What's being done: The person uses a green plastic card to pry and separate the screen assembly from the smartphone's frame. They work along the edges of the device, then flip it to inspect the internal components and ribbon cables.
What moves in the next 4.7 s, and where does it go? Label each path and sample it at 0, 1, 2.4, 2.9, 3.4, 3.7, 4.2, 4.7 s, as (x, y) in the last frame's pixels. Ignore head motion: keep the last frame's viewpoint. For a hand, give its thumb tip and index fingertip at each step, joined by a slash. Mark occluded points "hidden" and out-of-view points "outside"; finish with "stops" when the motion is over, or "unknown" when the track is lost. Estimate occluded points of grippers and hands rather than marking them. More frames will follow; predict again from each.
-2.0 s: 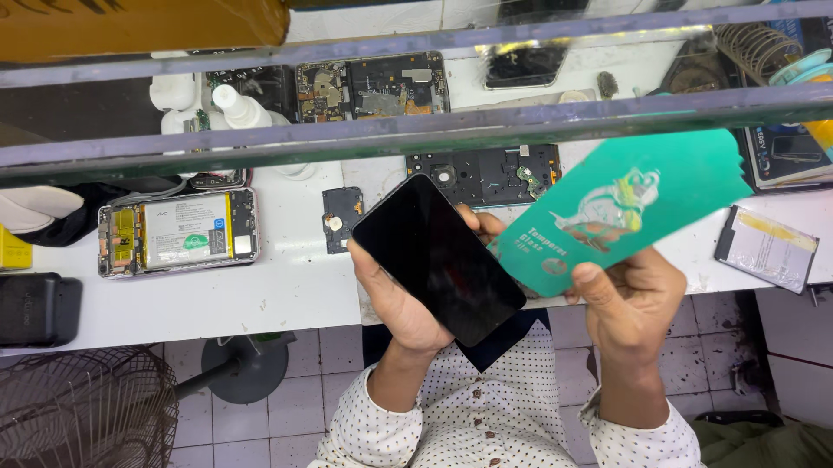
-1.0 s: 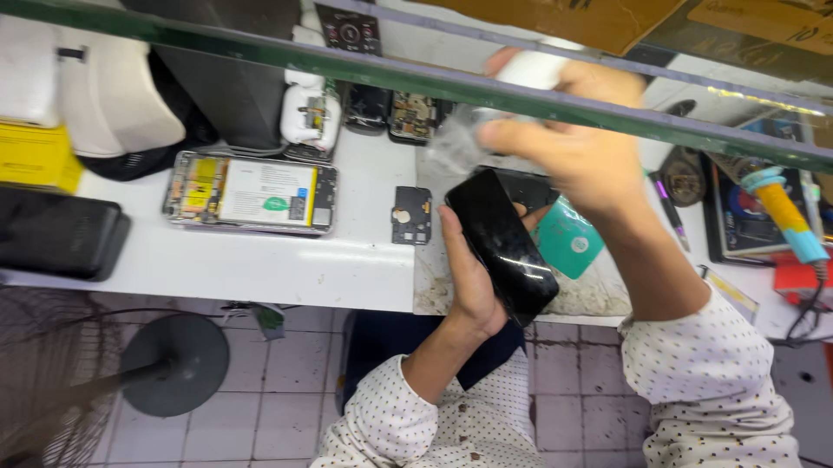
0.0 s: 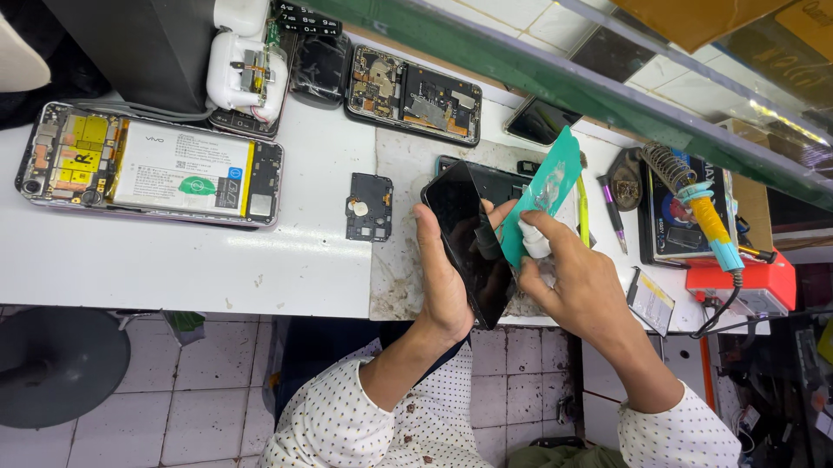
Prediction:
black smartphone with open back: (469, 244) (460, 236) (461, 244) (435, 239) (471, 245) (474, 250) (480, 262) (486, 257)
green plastic card: (543, 192) (534, 182) (554, 192) (522, 192) (612, 226) (615, 248) (593, 344) (607, 290)
clear spray bottle with white nozzle: (539, 244) (539, 243) (404, 111) (316, 74) stops
left hand: (411, 210)/(490, 208) (397, 198)/(481, 198) (399, 193)/(475, 193) (360, 197)/(459, 196) (398, 193)/(498, 209) (404, 201)/(503, 215) (412, 219)/(502, 237) (423, 222)/(502, 228)
right hand: (526, 265)/(531, 216) (526, 244)/(519, 204) (407, 136)/(443, 22) (612, 178)/(645, 171) (541, 276)/(541, 248) (521, 268)/(528, 260) (520, 279)/(527, 277) (527, 274)/(531, 266)

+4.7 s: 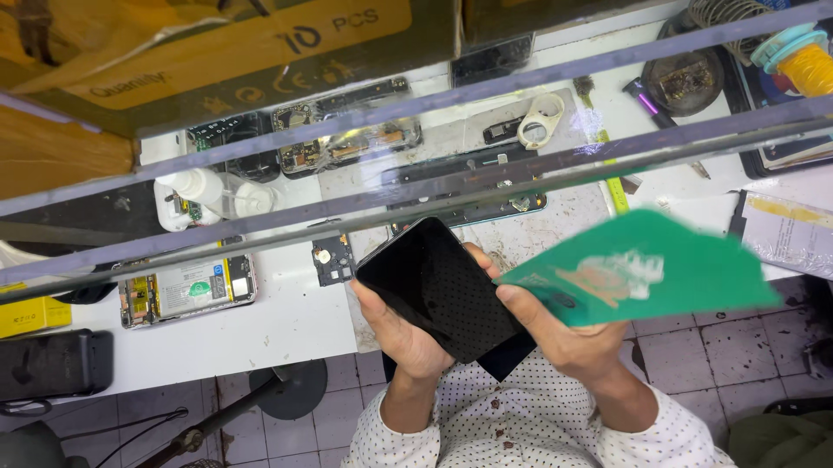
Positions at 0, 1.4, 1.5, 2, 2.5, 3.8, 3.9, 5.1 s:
black smartphone with open back: (439, 289) (431, 287) (430, 287) (423, 298) (420, 302) (396, 329) (396, 332) (397, 338)
green plastic card: (631, 270) (587, 208) (592, 226) (586, 271) (623, 277) (656, 343) (640, 359) (599, 436)
left hand: (348, 288)/(453, 246) (333, 289)/(424, 226) (331, 289)/(425, 229) (316, 286)/(449, 268) (315, 290)/(447, 278) (292, 325)/(408, 310) (290, 331)/(407, 310) (284, 352)/(412, 317)
right hand: (508, 284)/(509, 274) (512, 280)/(511, 261) (509, 288)/(510, 266) (522, 328)/(521, 301) (539, 329)/(543, 308) (602, 356)/(599, 324) (556, 362)/(575, 326) (532, 374)/(555, 351)

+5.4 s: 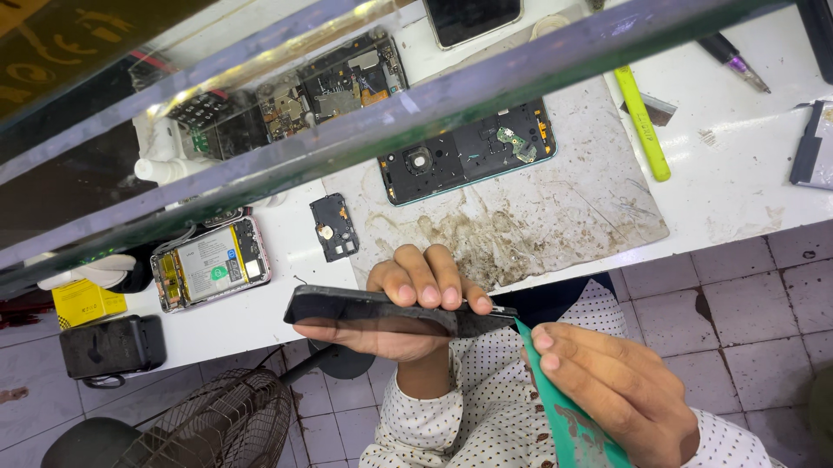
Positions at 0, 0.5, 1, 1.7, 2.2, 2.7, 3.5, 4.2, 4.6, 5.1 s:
black smartphone with open back: (398, 312) (397, 322) (405, 289) (466, 249) (473, 250) (473, 242) (474, 243) (450, 235) (417, 236) (424, 250)
green plastic card: (570, 419) (643, 392) (634, 316) (617, 213) (624, 242) (616, 235) (568, 217) (593, 234) (685, 175) (685, 175)
left hand: (290, 327)/(405, 294) (289, 331)/(418, 313) (303, 312)/(449, 275) (381, 218)/(498, 198) (386, 217)/(493, 185) (389, 212)/(494, 182) (397, 206)/(480, 169) (359, 201)/(471, 165) (306, 247)/(430, 172) (427, 386)/(411, 177)
right hand: (541, 379)/(551, 343) (518, 337)/(533, 319) (495, 302)/(504, 281) (540, 275)/(545, 245) (528, 247)/(535, 244) (526, 228)/(529, 220) (516, 187)/(517, 182) (519, 219)/(520, 213) (494, 276)/(534, 158) (489, 335)/(480, 216)

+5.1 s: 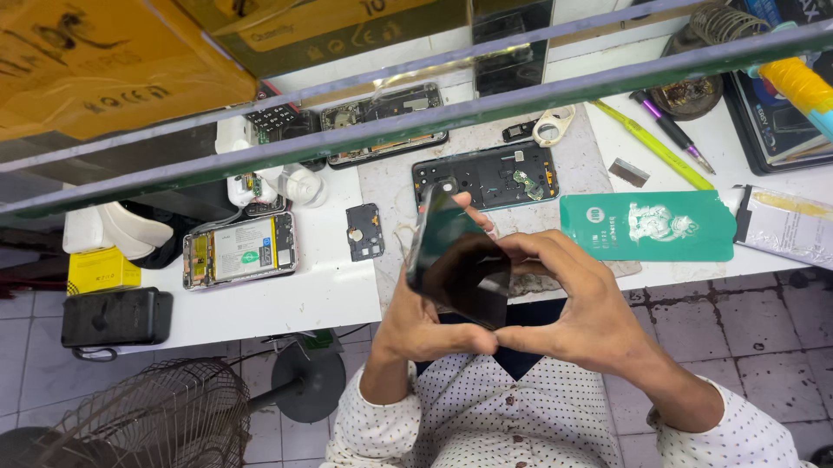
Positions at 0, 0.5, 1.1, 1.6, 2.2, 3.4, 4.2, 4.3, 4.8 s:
black smartphone with open back: (459, 257) (472, 252) (574, 213) (595, 227) (581, 262) (585, 269) (575, 264) stops
left hand: (468, 345)/(459, 201) (496, 341)/(463, 197) (494, 348)/(462, 246) (510, 331)/(504, 294) (495, 355)/(492, 334) (519, 368)/(492, 349) (500, 351)/(480, 316) (500, 344)/(486, 319) (484, 319)/(498, 310)
right hand: (496, 340)/(499, 243) (496, 352)/(484, 256) (572, 337)/(532, 233) (614, 348)/(554, 256) (660, 374)/(577, 296) (668, 376)/(587, 302) (647, 374)/(556, 295) (648, 375)/(552, 298) (659, 366)/(544, 299)

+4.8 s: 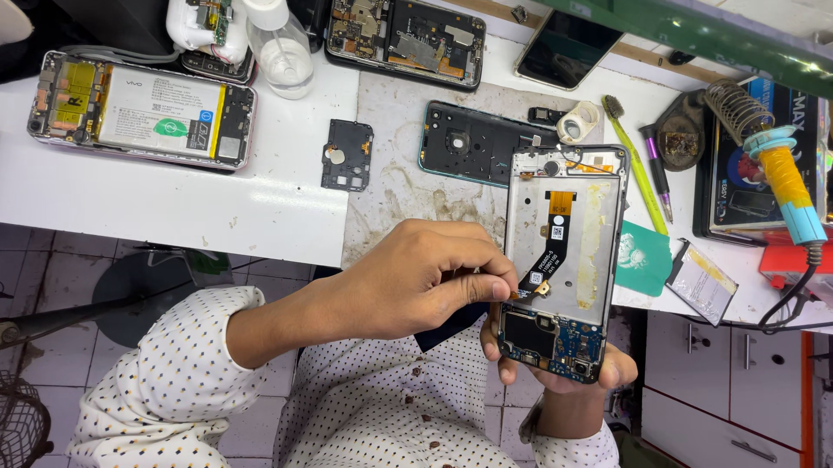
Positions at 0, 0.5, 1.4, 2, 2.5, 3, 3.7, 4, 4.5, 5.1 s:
black smartphone with open back: (561, 263) (565, 265) (554, 278) (524, 298) (516, 274) (446, 276) (439, 265) (436, 261) (425, 260) (435, 267)
left hand: (504, 294)/(513, 288) (502, 293)/(505, 292) (505, 310)/(501, 283) (468, 146)/(461, 134) (473, 336)/(432, 168) (451, 363)/(451, 225) (449, 366)/(435, 189) (442, 358)/(430, 185) (429, 350)/(426, 156) (437, 338)/(452, 172)
right hand: (616, 374)/(514, 287) (610, 382)/(516, 284) (603, 384)/(508, 304) (579, 396)/(487, 315) (499, 377)/(491, 279) (442, 378)/(453, 264) (454, 370)/(457, 252) (442, 367)/(453, 256) (432, 366)/(443, 250) (459, 345)/(506, 212)

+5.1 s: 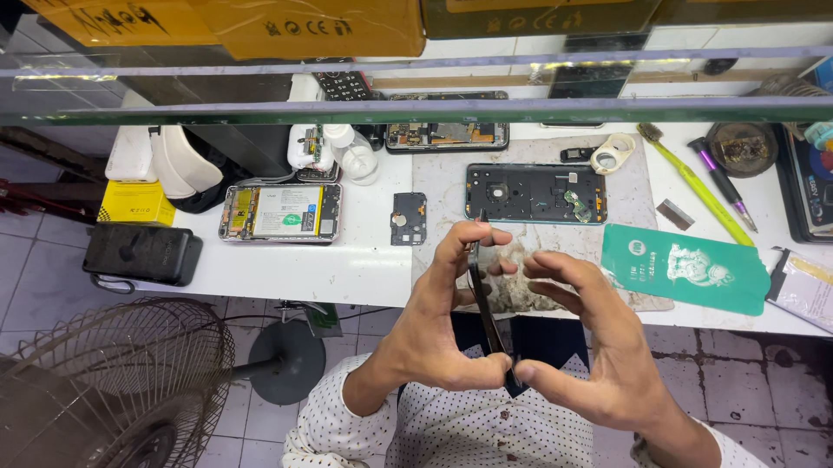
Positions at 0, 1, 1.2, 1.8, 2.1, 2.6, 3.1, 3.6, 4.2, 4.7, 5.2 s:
black smartphone with open back: (488, 306) (505, 317) (489, 303) (482, 299) (480, 300) (472, 297) (455, 281) (471, 301) (468, 303) (460, 286) (471, 262)
green plastic card: (686, 268) (686, 268) (686, 268) (686, 268) (686, 268) (686, 268) (686, 268) (686, 268) (686, 268) (649, 266) (600, 341)
left hand: (502, 365)/(486, 233) (507, 379)/(512, 264) (496, 360)/(476, 235) (478, 331)/(460, 211) (472, 321)/(465, 215) (464, 317)/(454, 209) (459, 323)/(416, 220) (484, 341)/(451, 233) (471, 347)/(460, 221) (478, 325)/(441, 208) (509, 288)/(442, 231)
right hand: (521, 369)/(540, 254) (510, 369)/(523, 271) (512, 378)/(521, 260) (502, 369)/(498, 280) (497, 366)/(498, 275) (491, 361)/(493, 270) (484, 357)/(487, 261) (497, 365)/(488, 278) (485, 378)/(479, 288) (623, 266)/(655, 211) (570, 319)/(584, 302)

